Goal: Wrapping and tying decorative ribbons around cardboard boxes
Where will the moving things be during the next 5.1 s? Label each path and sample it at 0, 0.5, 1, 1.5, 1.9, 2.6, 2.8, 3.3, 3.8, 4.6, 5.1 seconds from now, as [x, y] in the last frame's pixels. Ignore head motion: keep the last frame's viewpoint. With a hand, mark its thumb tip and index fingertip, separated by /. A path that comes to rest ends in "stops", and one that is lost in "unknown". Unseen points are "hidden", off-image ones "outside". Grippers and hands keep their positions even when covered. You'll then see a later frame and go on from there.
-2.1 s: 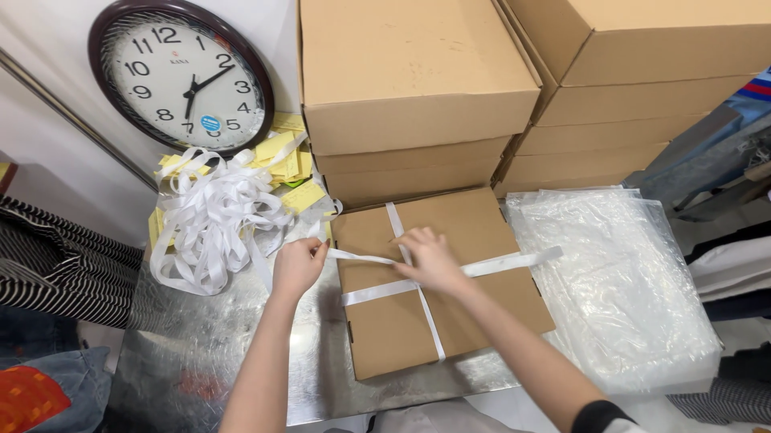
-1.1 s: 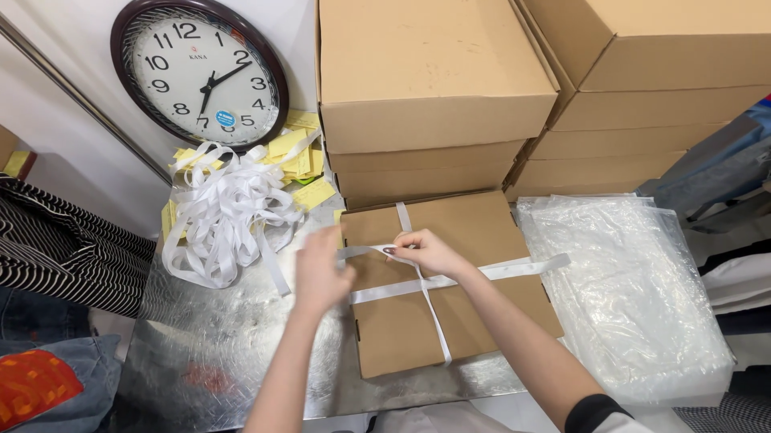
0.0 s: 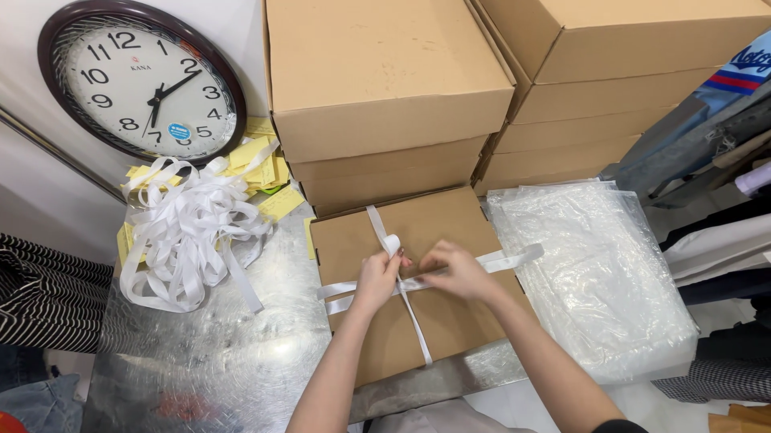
white ribbon tied into a bow: [401, 284] [403, 283] [407, 277] [403, 274] [402, 273] [403, 276] [405, 279] [395, 285] [396, 288] [389, 281] [386, 275]
left hand: [403, 249]/[409, 267] [403, 251]/[406, 274] [411, 266]/[410, 287] [409, 253]/[413, 274] [400, 250]/[408, 268] [378, 245]/[385, 265] [371, 243]/[372, 269] [383, 243]/[381, 265] [386, 241]/[384, 260] [378, 237]/[378, 260] [377, 263]/[389, 277]
right hand: [425, 280]/[422, 269] [429, 286]/[431, 282] [426, 266]/[425, 260] [409, 243]/[407, 248] [417, 240]/[414, 265] [412, 250]/[406, 254] [417, 252]/[416, 267] [404, 285]/[410, 298] [405, 306]/[418, 319] [395, 281]/[398, 292] [399, 267]/[396, 279]

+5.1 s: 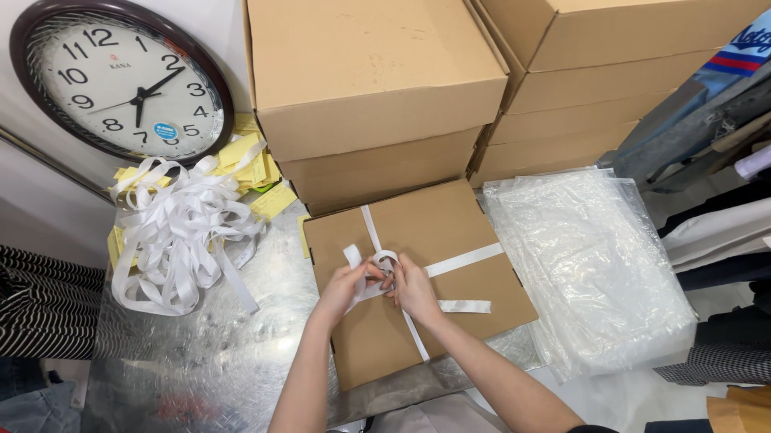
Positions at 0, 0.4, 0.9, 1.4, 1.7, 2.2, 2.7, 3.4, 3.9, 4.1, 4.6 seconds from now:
left hand: [371, 261]/[384, 274] [392, 255]/[408, 258] [380, 253]/[393, 250] [393, 263]/[390, 276] [382, 268]/[381, 272] [381, 271]/[383, 274] [392, 282]/[384, 282] [385, 277]/[385, 282] [389, 278]/[385, 283] [389, 273]/[388, 278] [388, 269]/[384, 278]
right hand: [394, 264]/[392, 277] [393, 264]/[387, 277] [388, 271]/[387, 286] [391, 270]/[387, 283] [393, 278]/[392, 272] [403, 265]/[399, 270] [402, 258]/[399, 268] [395, 263]/[393, 271] [393, 258]/[390, 260] [382, 289]/[399, 266] [393, 282]/[397, 284]

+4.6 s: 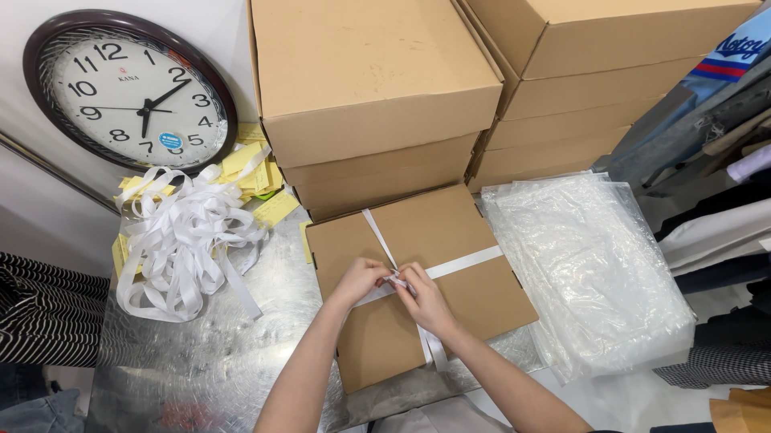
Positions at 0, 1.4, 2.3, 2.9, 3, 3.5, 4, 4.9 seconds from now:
left hand: [391, 273]/[387, 282] [356, 267]/[352, 278] [375, 248]/[354, 232] [375, 278]/[383, 258] [379, 288]/[382, 258] [351, 281]/[338, 258] [338, 321]/[309, 308] [342, 341]/[333, 329]
right hand: [396, 286]/[401, 287] [461, 298]/[467, 308] [460, 286]/[464, 288] [427, 302]/[418, 287] [417, 310]/[407, 293] [422, 300]/[415, 280] [502, 260]/[514, 241] [506, 281]/[495, 278]

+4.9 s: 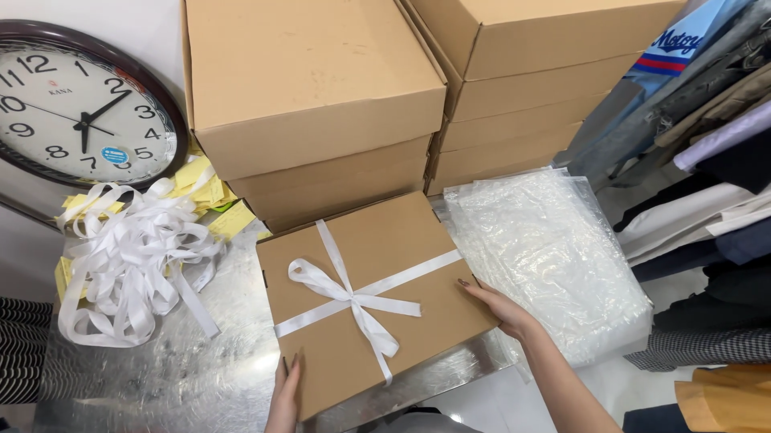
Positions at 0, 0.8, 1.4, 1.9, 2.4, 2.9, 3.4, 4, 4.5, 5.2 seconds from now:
flat brown cardboard box: [373, 298] [389, 310] [409, 331] [482, 306] [553, 263] [542, 238] [532, 240] [534, 238] [543, 239] [543, 239]
left hand: [296, 357]/[291, 343] [307, 378]/[303, 368] [317, 403]/[315, 388] [404, 362]/[387, 343] [514, 303]/[492, 291] [524, 273]/[495, 265] [515, 272]/[471, 264] [526, 271]/[496, 250] [452, 294]/[416, 276] [184, 171]/[170, 170]
right hand: [462, 284]/[454, 280] [488, 297]/[473, 287] [531, 338]/[514, 324] [623, 329]/[601, 315] [683, 268]/[659, 261] [662, 232]/[641, 225] [642, 225]/[639, 215] [608, 237]/[616, 216] [570, 237]/[574, 209] [430, 102]/[456, 85]

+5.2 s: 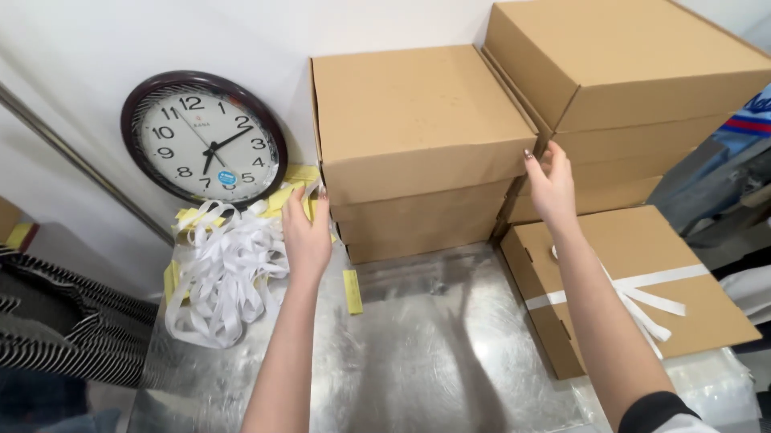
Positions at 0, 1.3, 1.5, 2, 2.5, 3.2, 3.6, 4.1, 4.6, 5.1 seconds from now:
flat brown cardboard box: [419, 118] [414, 147] [415, 138] stops
long loose white ribbon: hidden hidden hidden hidden [274, 335] [253, 314] [265, 271] [341, 283] [401, 303] [410, 314]
left hand: [325, 191]/[304, 189] [326, 174]/[308, 177] [325, 157]/[309, 168] [286, 269]/[278, 268] [263, 284]/[261, 258] [239, 272]/[240, 272] [266, 276]/[267, 282] [272, 328]/[272, 334] [259, 322]/[265, 321] [309, 329]/[311, 331]
right hand: [526, 155]/[549, 143] [527, 164]/[526, 173] [520, 154]/[529, 160] [481, 234]/[506, 215] [364, 297]/[363, 294] [344, 298]/[342, 301] [300, 298]/[298, 252] [395, 263]/[394, 281] [524, 287]/[516, 289] [316, 341]/[323, 342]

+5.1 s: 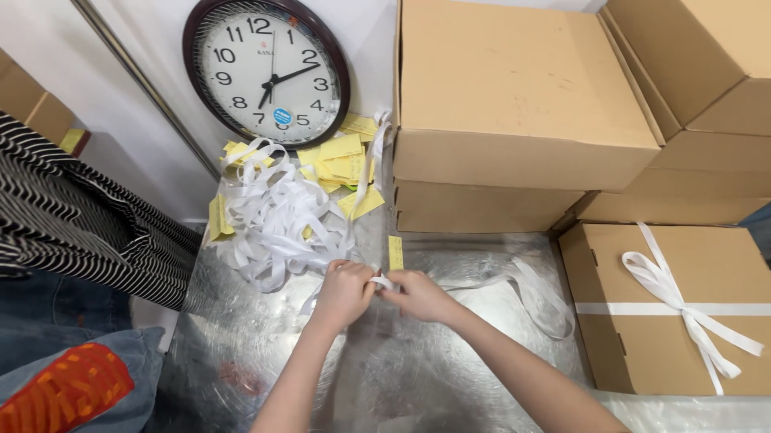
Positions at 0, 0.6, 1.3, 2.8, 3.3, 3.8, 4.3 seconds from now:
long loose white ribbon: [482, 284] [521, 242] [526, 294] [493, 268] [481, 249] [493, 260] [505, 275]
tangled pile of white ribbons: [279, 216] [288, 224] [285, 213] [284, 208] [287, 218] [289, 208] [275, 198]
left hand: [371, 281]/[372, 284] [249, 219]/[248, 220] [355, 254]/[358, 252] [349, 244]/[350, 243] [321, 244]/[325, 241] [283, 213]/[285, 208] [340, 226]/[341, 226]
right hand: [382, 295]/[388, 297] [690, 250]/[697, 287] [412, 283]/[413, 232] [361, 251]/[361, 226] [528, 236]/[511, 216] [594, 248]/[585, 250] [378, 250]/[374, 214]

